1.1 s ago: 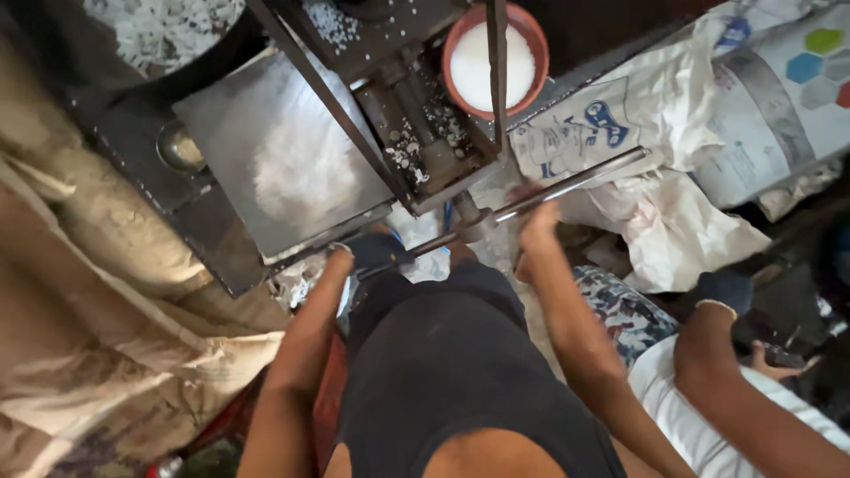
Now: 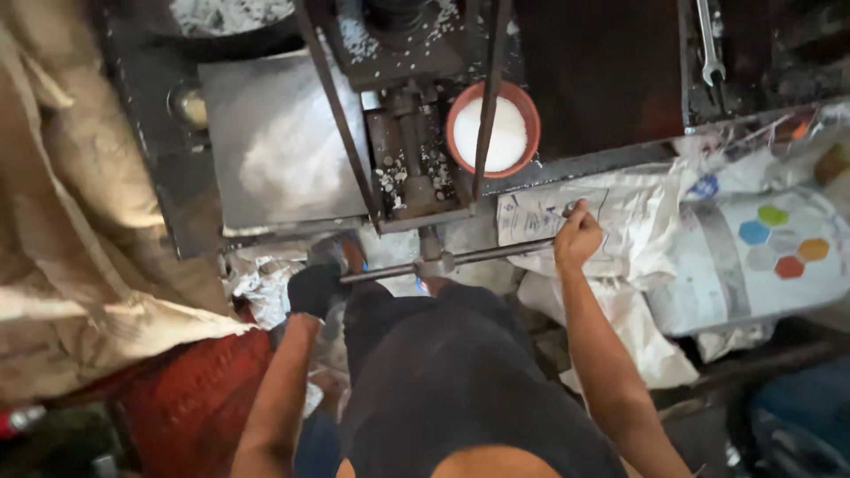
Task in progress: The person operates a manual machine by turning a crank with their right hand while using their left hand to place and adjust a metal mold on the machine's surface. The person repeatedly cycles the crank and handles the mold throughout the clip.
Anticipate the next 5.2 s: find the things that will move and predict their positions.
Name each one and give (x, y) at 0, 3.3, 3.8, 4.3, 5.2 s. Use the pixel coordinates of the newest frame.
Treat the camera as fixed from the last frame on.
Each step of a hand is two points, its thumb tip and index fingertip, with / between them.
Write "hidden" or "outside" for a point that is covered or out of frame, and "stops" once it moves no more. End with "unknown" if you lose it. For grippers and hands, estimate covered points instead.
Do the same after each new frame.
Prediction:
steel crank bar handle: (438, 264) (423, 272) (423, 272) (424, 260) (416, 259)
left hand: (352, 282)/(337, 281) (365, 161)/(376, 170) (369, 196)/(369, 195) (336, 295)/(323, 290) (335, 276)/(335, 261)
right hand: (583, 199)/(568, 212) outside unknown

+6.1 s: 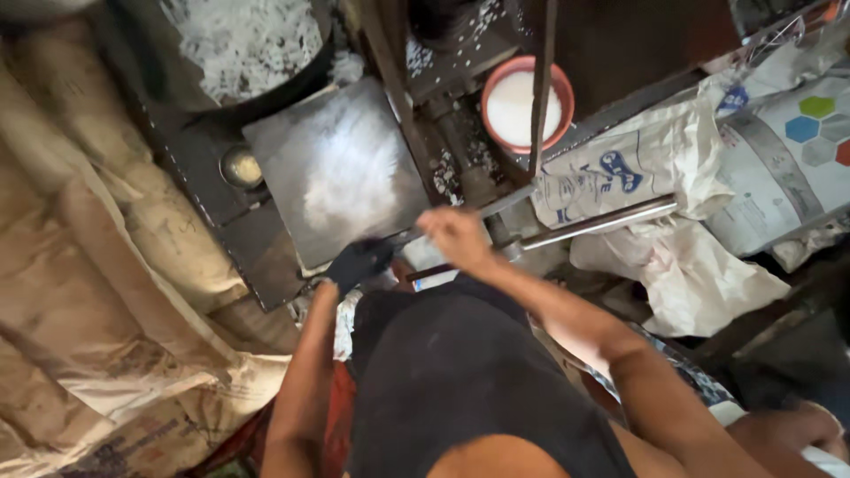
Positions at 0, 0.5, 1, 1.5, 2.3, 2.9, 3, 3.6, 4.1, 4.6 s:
metal mold block with pins: (385, 108) (376, 114) (366, 120) (323, 176) (323, 176) (323, 176) (323, 176) (324, 194) (335, 189) (373, 179)
left hand: (384, 252)/(392, 248) (406, 114)/(391, 97) (372, 138)/(344, 114) (300, 215)/(280, 206) (368, 200)/(349, 183) (412, 109)/(402, 106) (410, 105)/(401, 96) (343, 222)/(305, 172) (338, 179)/(338, 152) (381, 198)/(368, 148)
right hand: (428, 223)/(425, 227) (469, 79)/(462, 85) (487, 102)/(480, 95) (339, 222)/(347, 169) (381, 225)/(379, 205) (472, 158)/(476, 152) (472, 156)/(476, 151) (459, 164)/(464, 156) (463, 161)/(468, 157) (467, 157)/(471, 155)

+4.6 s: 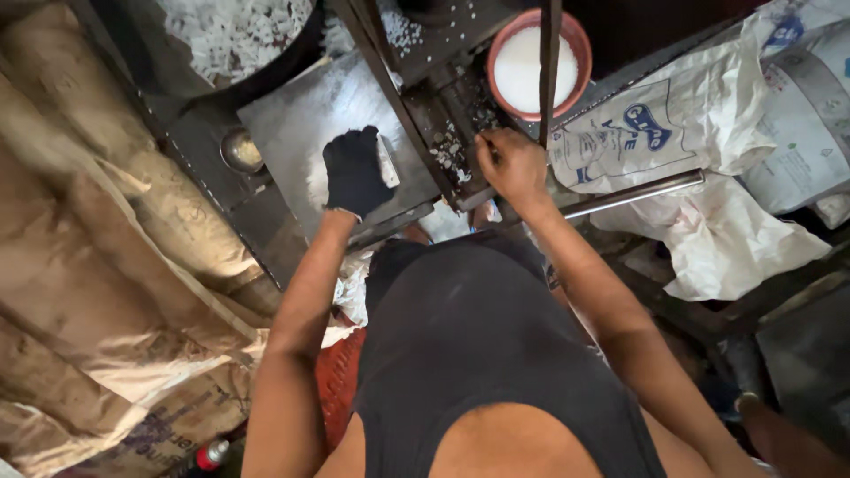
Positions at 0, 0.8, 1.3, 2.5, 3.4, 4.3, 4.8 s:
metal mold block with pins: (381, 162) (330, 178) (325, 172) (322, 180) (322, 180) (328, 167) (371, 88)
left hand: (390, 182)/(373, 131) (293, 160)/(300, 156) (288, 156)/(293, 148) (351, 211)/(346, 209) (394, 151)/(379, 140) (337, 191)/(297, 169) (375, 116)/(345, 85)
right hand: (479, 137)/(483, 134) (340, 181)/(346, 186) (378, 186)/(377, 189) (361, 221)/(359, 213) (463, 169)/(464, 165) (353, 184)/(352, 169) (471, 137)/(476, 134)

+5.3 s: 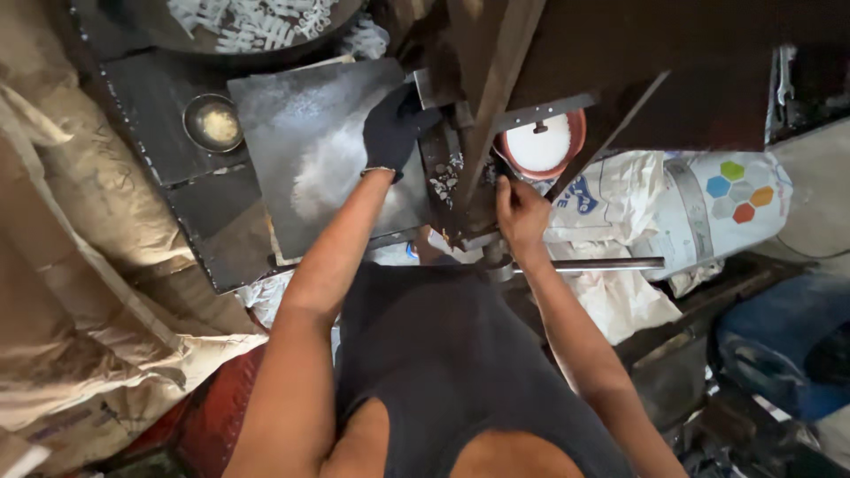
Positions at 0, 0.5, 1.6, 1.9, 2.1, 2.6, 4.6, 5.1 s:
metal mold block with pins: (436, 86) hidden (430, 103) stops
left hand: (435, 113)/(414, 85) (435, 113)/(434, 106) (416, 296)/(403, 290) (413, 292)/(395, 286) (415, 292)/(400, 289) (419, 276)/(424, 259) (480, 191)/(484, 190) (477, 192)/(482, 191)
right hand: (504, 177)/(506, 185) (501, 179)/(505, 185) (652, 243)/(621, 221) (652, 205)/(628, 208) (661, 207)/(628, 221) (633, 189)/(621, 201) unknown

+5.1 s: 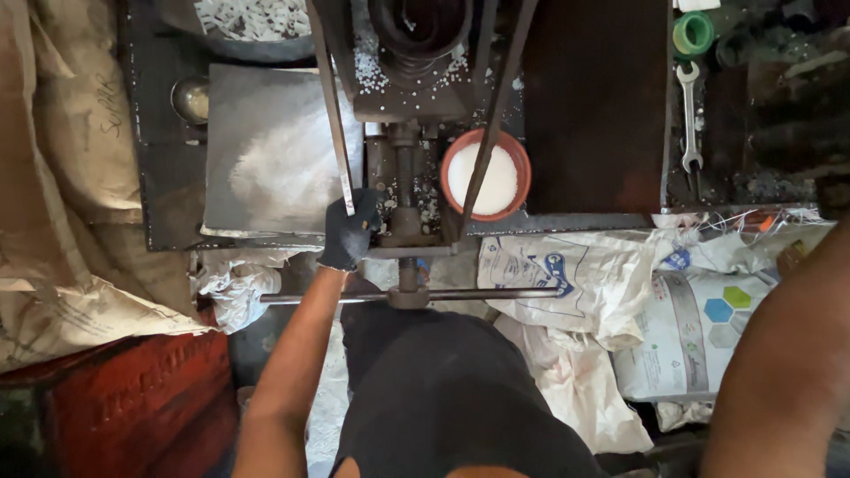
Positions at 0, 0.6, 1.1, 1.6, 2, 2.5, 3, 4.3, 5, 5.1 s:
metal mold block with pins: (377, 130) (377, 130) (377, 130) (377, 130) (377, 130) (377, 130) (377, 130) hidden (256, 134) (250, 135)
left hand: (372, 197)/(381, 199) (377, 192)/(383, 194) (383, 195)/(386, 199) (373, 235)/(354, 215) (321, 292)/(312, 284) (330, 276)/(320, 273) (333, 273)/(338, 271) (375, 119)/(362, 87) (243, 161)/(225, 138) (224, 165)/(221, 154)

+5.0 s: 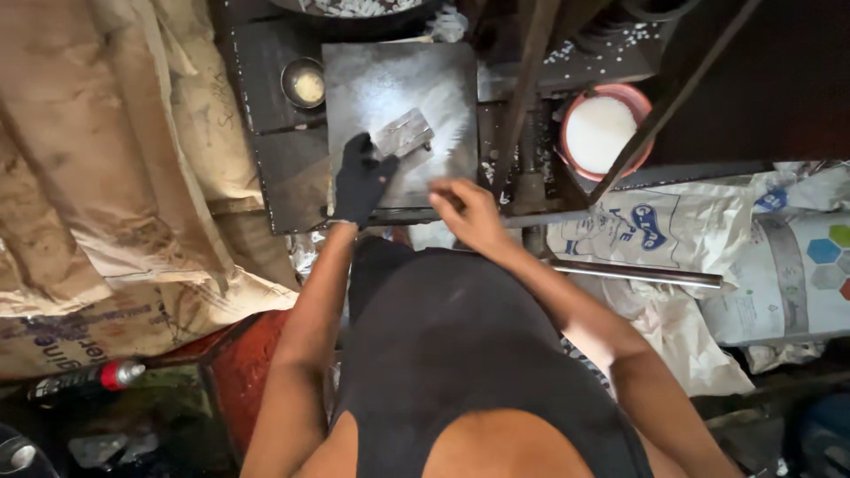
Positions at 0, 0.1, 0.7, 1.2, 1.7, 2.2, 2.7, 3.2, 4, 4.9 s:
metal mold block with pins: (402, 134) (397, 136) (397, 136) (397, 136) (397, 136) (407, 146) (432, 151) (454, 157) (391, 150) (394, 143)
flat metal mold plate: hidden hidden (416, 176) (457, 116) hidden hidden hidden hidden hidden hidden
left hand: (387, 162)/(365, 141) (366, 168)/(357, 156) (390, 214)/(385, 180) (463, 128)/(454, 113) (497, 93)/(488, 82) (417, 181)/(397, 113) (424, 120)/(439, 118) (453, 184)/(456, 117) (391, 147)/(380, 107) (375, 115)/(372, 105)
right hand: (435, 199)/(441, 183) (404, 186)/(432, 143) (399, 195)/(440, 140) (538, 174)/(543, 166) (553, 171)/(557, 165) (557, 174)/(562, 167) (561, 172)/(563, 167) (558, 172)/(562, 171) (492, 196)/(494, 188) (427, 170)/(421, 172)

